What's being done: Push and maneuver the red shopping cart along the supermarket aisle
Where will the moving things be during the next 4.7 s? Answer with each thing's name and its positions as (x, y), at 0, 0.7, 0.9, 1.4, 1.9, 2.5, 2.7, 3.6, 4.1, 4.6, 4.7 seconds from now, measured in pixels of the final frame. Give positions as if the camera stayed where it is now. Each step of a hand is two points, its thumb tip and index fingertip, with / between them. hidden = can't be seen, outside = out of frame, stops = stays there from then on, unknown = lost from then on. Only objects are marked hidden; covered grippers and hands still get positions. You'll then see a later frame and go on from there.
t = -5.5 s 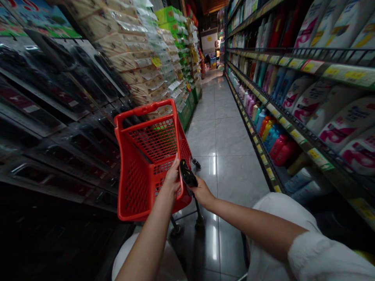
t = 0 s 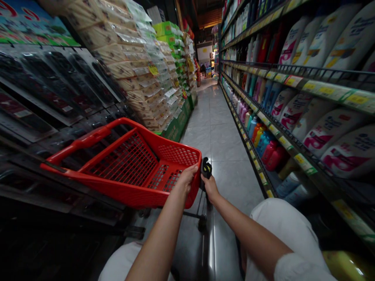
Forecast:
red shopping cart: (139, 169) (135, 173) (135, 174) (133, 175) (124, 182) (116, 188) (119, 187) (116, 192) (122, 192) (125, 192) (121, 194)
gray cleaning cloth with black trim: (206, 172) (204, 171) (206, 172) (210, 171) (206, 165) (202, 159) (208, 172) (206, 171) (207, 171) (208, 166) (206, 164)
left hand: (199, 168)/(201, 166) (197, 182)/(199, 179) (200, 178)/(201, 174) (209, 166)/(210, 164) (192, 183)/(194, 185) (192, 180)/(193, 184) (192, 180)/(191, 186) (194, 174)/(193, 179) (194, 170)/(193, 176) (195, 173)/(194, 179) (195, 175)/(193, 181)
right hand: (199, 174)/(199, 170) (198, 173)/(197, 169) (200, 176)/(200, 172) (204, 173)/(203, 168) (208, 170)/(201, 158) (204, 159)/(196, 152) (210, 174)/(200, 164) (210, 174)/(203, 160) (206, 172)/(202, 165) (206, 165)/(202, 161) (205, 163)/(201, 159)

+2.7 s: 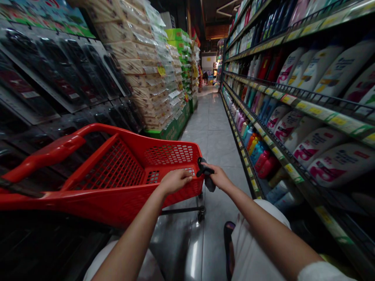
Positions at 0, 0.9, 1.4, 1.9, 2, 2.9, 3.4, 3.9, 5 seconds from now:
red shopping cart: (122, 178) (119, 182) (125, 182) (128, 183) (124, 184) (121, 185) (122, 184) (122, 187) (124, 190)
gray cleaning cloth with black trim: (206, 173) (205, 171) (206, 172) (207, 168) (205, 165) (205, 164) (205, 167) (208, 174) (205, 177)
left hand: (192, 178)/(190, 184) (195, 172)/(193, 178) (195, 169)/(193, 175) (195, 172)/(193, 178) (195, 174)/(192, 180) (193, 176)/(190, 183) (193, 176)/(189, 183) (196, 167)/(195, 172) (181, 171)/(184, 171)
right hand: (208, 175)/(199, 164) (208, 175)/(203, 161) (205, 173)/(201, 166) (205, 166)/(202, 162) (204, 164)/(201, 160) (202, 165)/(201, 160) (202, 167)/(201, 163) (206, 172)/(207, 169) (204, 174)/(204, 171)

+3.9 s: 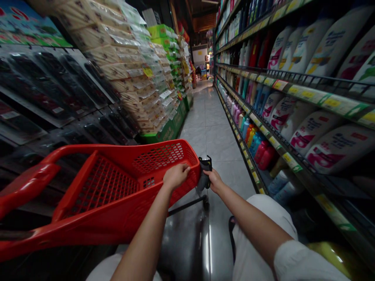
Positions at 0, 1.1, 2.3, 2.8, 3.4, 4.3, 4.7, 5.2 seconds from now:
red shopping cart: (112, 198) (115, 202) (120, 204) (124, 205) (123, 203) (124, 199) (125, 198) hidden
gray cleaning cloth with black trim: (204, 173) (202, 176) (208, 158) (206, 154) (187, 176) (196, 171) (206, 163) (205, 170)
left hand: (190, 169)/(189, 174) (173, 175)/(178, 174) (181, 176)/(187, 175) (193, 160)/(196, 170) (181, 152)/(187, 164) stops
right hand: (202, 172)/(202, 168) (200, 174)/(200, 170) (208, 162)/(207, 150) (209, 166)/(204, 150) (197, 187)/(183, 172) (201, 179)/(193, 166) (203, 165)/(205, 156) (201, 168)/(202, 159)

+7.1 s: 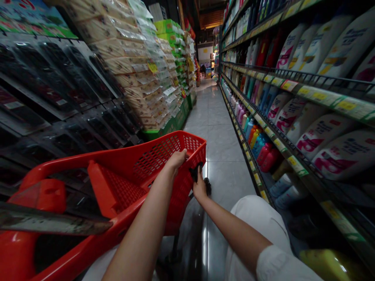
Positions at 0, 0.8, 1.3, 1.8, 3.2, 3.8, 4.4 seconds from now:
red shopping cart: (126, 194) (127, 192) (128, 193) (128, 194) (130, 188) (106, 205) (110, 193)
gray cleaning cloth with black trim: (196, 173) (200, 164) (189, 166) (180, 171) (169, 170) (121, 201) (193, 155)
left hand: (186, 150)/(192, 159) (186, 161)/(187, 166) (159, 184)/(164, 185) (155, 189)/(161, 189) (125, 192)/(140, 183) outside/(48, 190) outside/(72, 190)
right hand: (193, 179)/(197, 165) (194, 167)/(198, 157) (189, 175)/(190, 159) (192, 184)/(179, 163) (182, 176)/(167, 162) (139, 208)/(111, 191) (192, 162)/(194, 152)

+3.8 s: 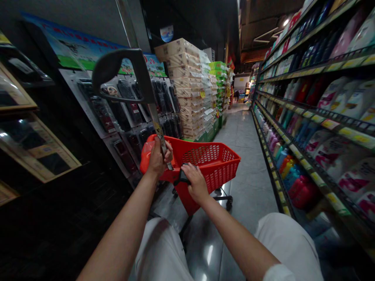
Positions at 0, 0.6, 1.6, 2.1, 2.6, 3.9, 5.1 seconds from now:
red shopping cart: (192, 169) (193, 164) (193, 164) (195, 162) (198, 158) stops
gray cleaning cloth with black trim: (183, 176) (228, 163) (211, 170) (203, 184) (223, 166) (197, 173) (209, 189)
left hand: (158, 137)/(171, 153) (164, 137)/(177, 157) (171, 136)/(184, 155) (176, 134)/(187, 152) (182, 134)/(192, 153) (181, 134)/(195, 148) (183, 133)/(198, 146)
right hand: (192, 185)/(180, 168) (227, 169)/(228, 161) (209, 178)/(212, 165) (203, 195)/(205, 181) (221, 172)/(224, 163) (190, 185)/(196, 171) unknown

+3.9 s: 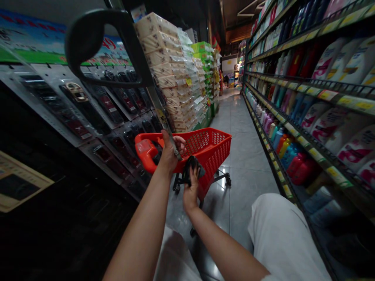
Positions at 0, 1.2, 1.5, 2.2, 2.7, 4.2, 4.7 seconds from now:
red shopping cart: (186, 156) (189, 156) (189, 154) (187, 156) (185, 155) (195, 155) (197, 153)
gray cleaning cloth with black trim: (192, 169) (208, 182) (210, 184) (196, 162) (196, 146) (224, 142) (230, 138)
left hand: (163, 129)/(184, 144) (167, 128)/(187, 140) (168, 127)/(189, 140) (165, 136)/(173, 146) (175, 149)/(178, 150) (184, 143)/(183, 153) (182, 137)/(189, 146)

